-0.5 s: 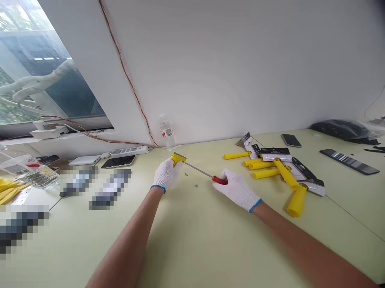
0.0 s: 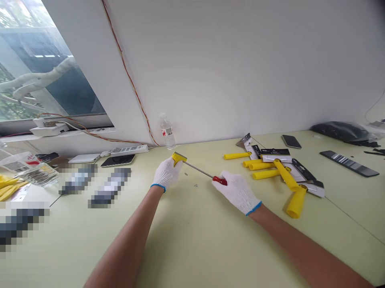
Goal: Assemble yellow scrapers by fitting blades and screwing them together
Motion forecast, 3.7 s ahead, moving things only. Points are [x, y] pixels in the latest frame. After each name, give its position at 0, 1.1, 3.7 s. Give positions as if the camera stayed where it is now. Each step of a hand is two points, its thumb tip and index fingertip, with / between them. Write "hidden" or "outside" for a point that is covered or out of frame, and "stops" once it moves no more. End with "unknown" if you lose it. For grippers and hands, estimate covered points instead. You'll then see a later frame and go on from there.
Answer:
right hand: [214, 181]/[220, 185] [213, 179]/[220, 188] [352, 148]/[356, 170]

